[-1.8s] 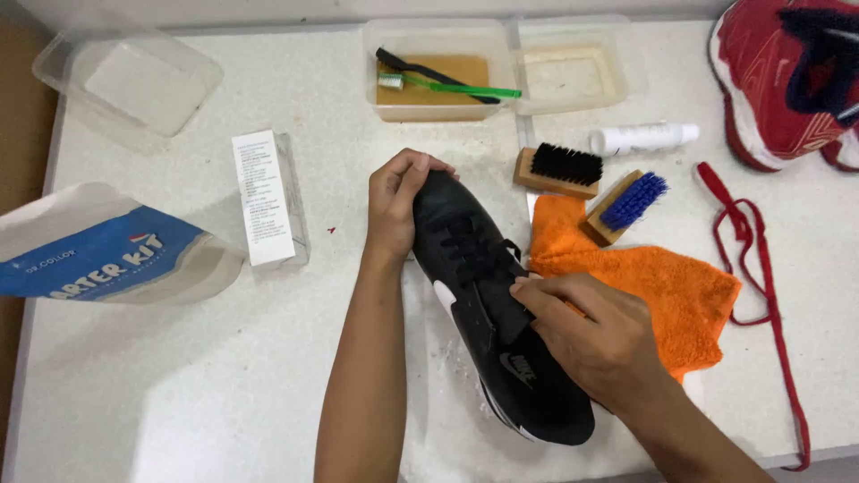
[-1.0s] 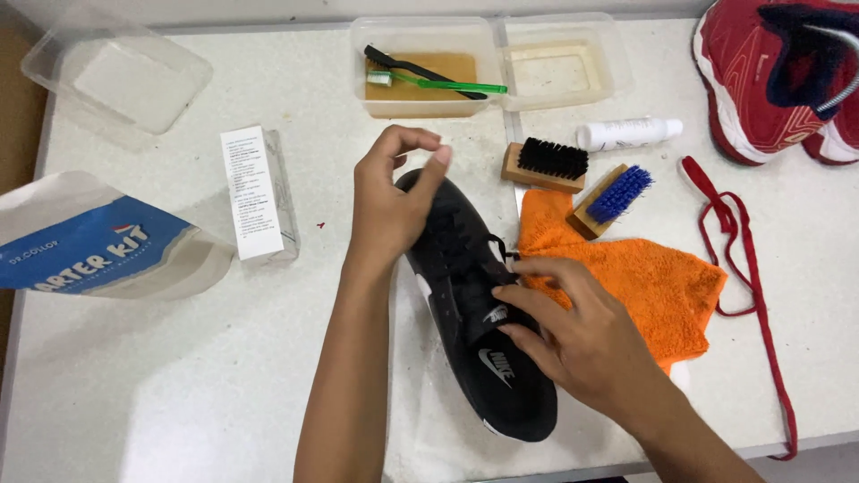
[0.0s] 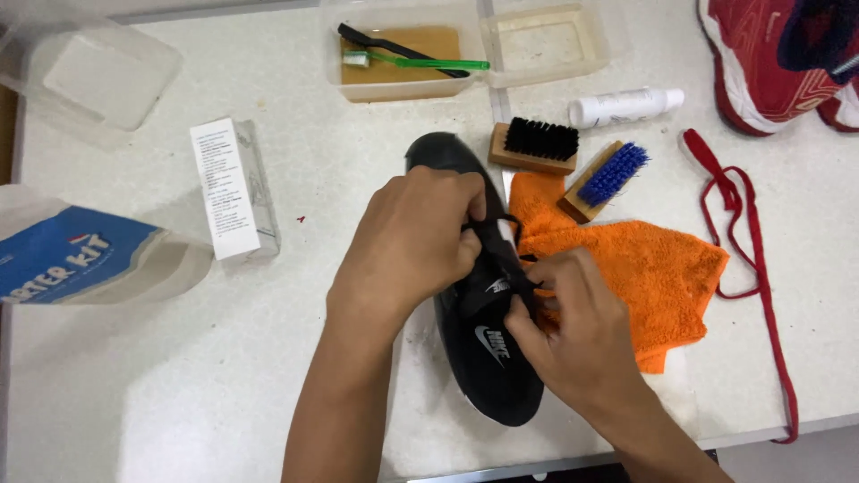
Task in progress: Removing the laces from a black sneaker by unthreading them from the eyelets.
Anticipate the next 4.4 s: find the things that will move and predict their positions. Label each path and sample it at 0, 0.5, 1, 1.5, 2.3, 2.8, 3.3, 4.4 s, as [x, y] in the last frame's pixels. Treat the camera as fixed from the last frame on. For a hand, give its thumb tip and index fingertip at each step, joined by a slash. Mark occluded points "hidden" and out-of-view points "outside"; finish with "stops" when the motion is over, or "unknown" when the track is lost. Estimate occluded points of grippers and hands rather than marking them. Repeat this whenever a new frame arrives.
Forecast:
black shoelace: [507, 262] [517, 268] [465, 242] [334, 200] [456, 239] [459, 235] [461, 241] [433, 251]
left hand: [455, 234]/[475, 222] [459, 222]/[478, 217] [450, 262]/[453, 231] [381, 156]/[330, 133] [472, 292]/[437, 272] [502, 402]/[467, 410] [520, 437]/[486, 451] [409, 292]/[416, 254]
right hand: [517, 294]/[533, 279] [600, 343]/[615, 302] [567, 237]/[568, 198] [508, 256]/[504, 222] [535, 342]/[572, 353] [719, 431]/[779, 438] [713, 453]/[796, 350] [434, 272]/[440, 268]

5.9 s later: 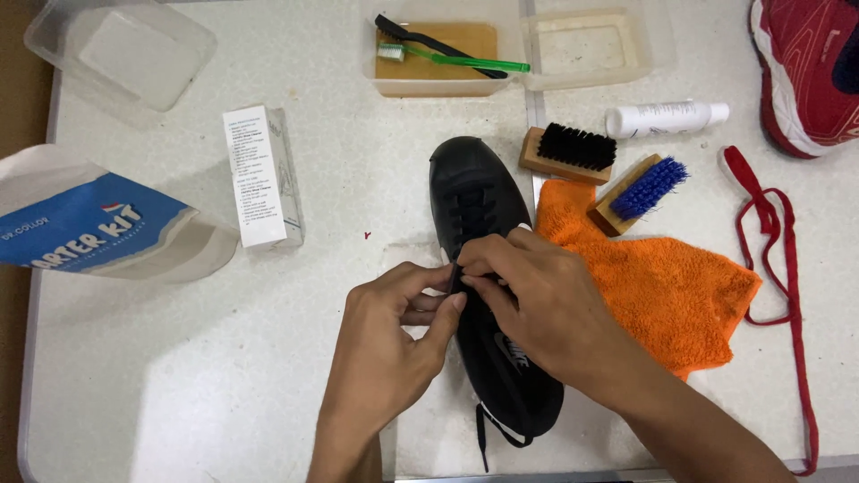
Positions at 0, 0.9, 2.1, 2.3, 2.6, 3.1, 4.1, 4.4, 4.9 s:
black shoelace: [467, 244] [481, 256] [477, 275] [459, 283] [464, 261] [490, 251] [544, 284] [558, 342] [554, 333]
left hand: [461, 298]/[463, 271] [466, 281]/[477, 263] [213, 450]/[195, 420] [115, 439]/[96, 437] [258, 388]/[230, 373] [480, 298]/[470, 284] [512, 286]/[513, 254] [539, 350]/[519, 323] [470, 335]/[449, 353]
right hand: [468, 276]/[463, 264] [498, 273]/[484, 239] [533, 261]/[553, 242] [505, 274]/[530, 242] [520, 312]/[523, 315] [510, 367]/[487, 355] outside/[799, 378] [774, 438]/[724, 389] [715, 327]/[709, 324]

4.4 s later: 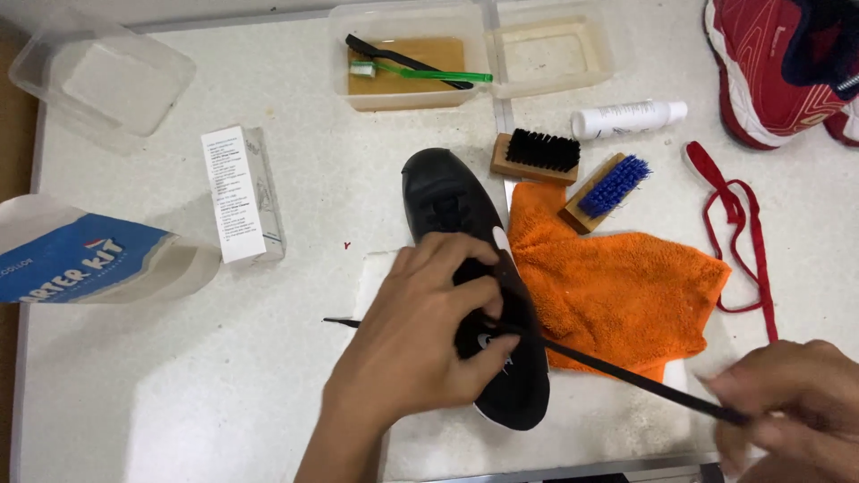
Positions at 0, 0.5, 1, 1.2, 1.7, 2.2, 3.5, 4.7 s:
black Nike sneaker: [476, 288] [470, 287] [470, 287] [470, 287] [474, 282] [478, 280] [497, 285] [490, 288]
black shoelace: [530, 338] [522, 329] [529, 307] [502, 278] [491, 267] [507, 251] [523, 237] [516, 248]
left hand: [512, 346]/[492, 321] [435, 333]/[418, 352] [534, 300]/[568, 248] [541, 284]/[544, 282] [477, 268]/[494, 278] [484, 254]/[488, 259] [505, 244]/[482, 255] [490, 253]/[489, 265]
right hand: [736, 417]/[689, 373] [680, 315]/[675, 313] [539, 312]/[584, 312] [515, 289]/[551, 291] [498, 295]/[512, 261] [526, 266]/[548, 231] [548, 253]/[574, 221] [534, 266]/[522, 241]

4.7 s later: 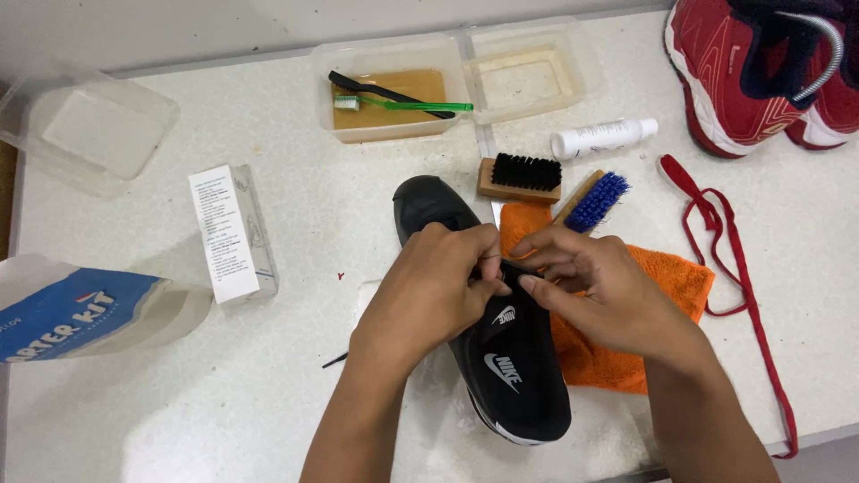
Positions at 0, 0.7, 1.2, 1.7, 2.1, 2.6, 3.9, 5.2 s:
black Nike sneaker: [485, 310] [485, 309] [477, 311] [479, 311] [475, 313] [470, 314] [482, 311] [468, 322]
black shoelace: [507, 268] [501, 267] [495, 269] [499, 268] [493, 266] [497, 273] [477, 276] [460, 290]
left hand: [482, 276]/[483, 288] [496, 275]/[473, 284] [473, 281]/[478, 279] [497, 278]/[479, 274] [495, 288]/[491, 264] [490, 316]/[490, 277] [506, 335]/[456, 229] [299, 448]/[297, 464]
right hand: [525, 285]/[512, 261] [528, 282]/[501, 260] [518, 288]/[500, 259] [519, 288]/[497, 253] [513, 273]/[493, 264] [539, 266]/[530, 261] [522, 286]/[520, 288] [834, 359]/[811, 281]

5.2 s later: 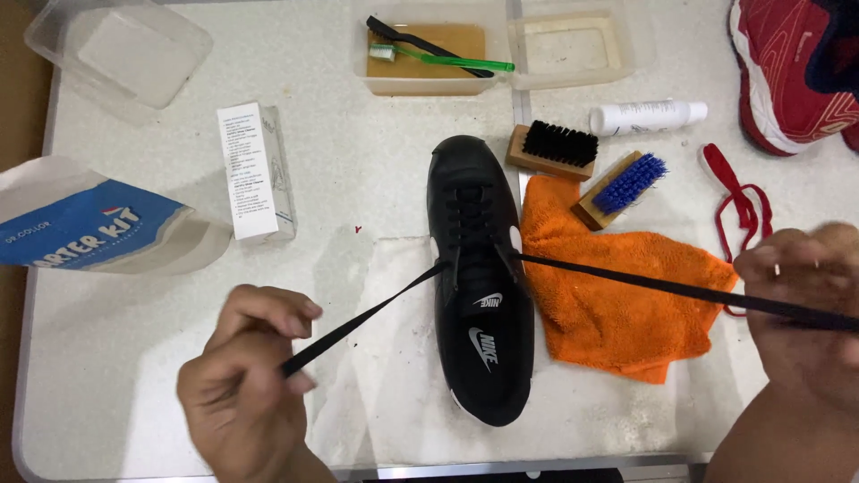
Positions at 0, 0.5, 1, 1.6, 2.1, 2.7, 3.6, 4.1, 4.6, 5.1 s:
black shoelace: [475, 244] [471, 239] [467, 235] [433, 266] [444, 269] [445, 268] [440, 271] [444, 270] [440, 265] [485, 250]
left hand: [302, 372]/[299, 387] [423, 291]/[351, 222] [443, 285]/[440, 256] [425, 286]/[424, 268] [436, 285]/[442, 272] [371, 282]/[377, 282] [84, 363]/[90, 368] [449, 285]/[431, 276] [452, 303]/[423, 257] [481, 290]/[462, 241]

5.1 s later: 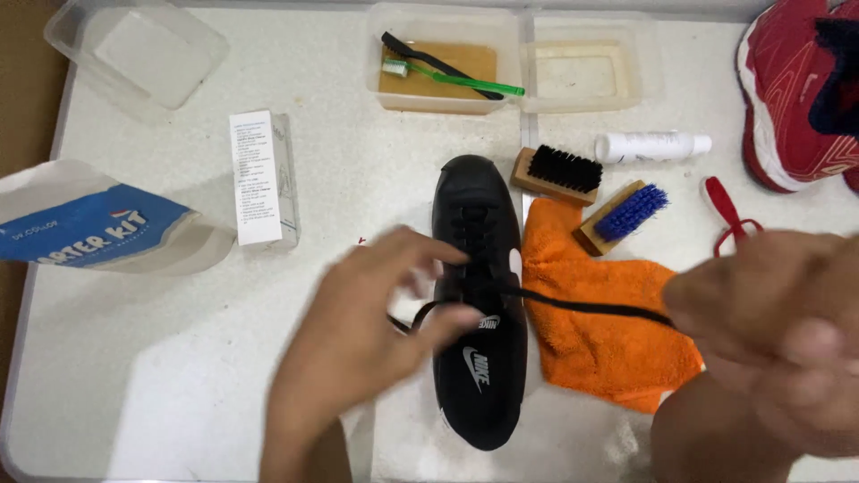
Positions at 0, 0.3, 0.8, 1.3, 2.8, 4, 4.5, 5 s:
black shoelace: [486, 279] [486, 253] [504, 295] [512, 309] [520, 235] [515, 276] [520, 284] [524, 280]
left hand: [479, 318]/[464, 267] [535, 344]/[532, 334] [486, 318]/[495, 289] [500, 291]/[536, 271] [512, 231]/[500, 244] [492, 281]/[490, 300] [494, 280]/[497, 296] [492, 278]/[516, 286]
right hand: [783, 364]/[821, 361] outside [530, 322]/[523, 288] [517, 319]/[515, 317] [530, 251]/[550, 225] [527, 283]/[499, 240] [530, 299]/[488, 223] [536, 296]/[492, 214]

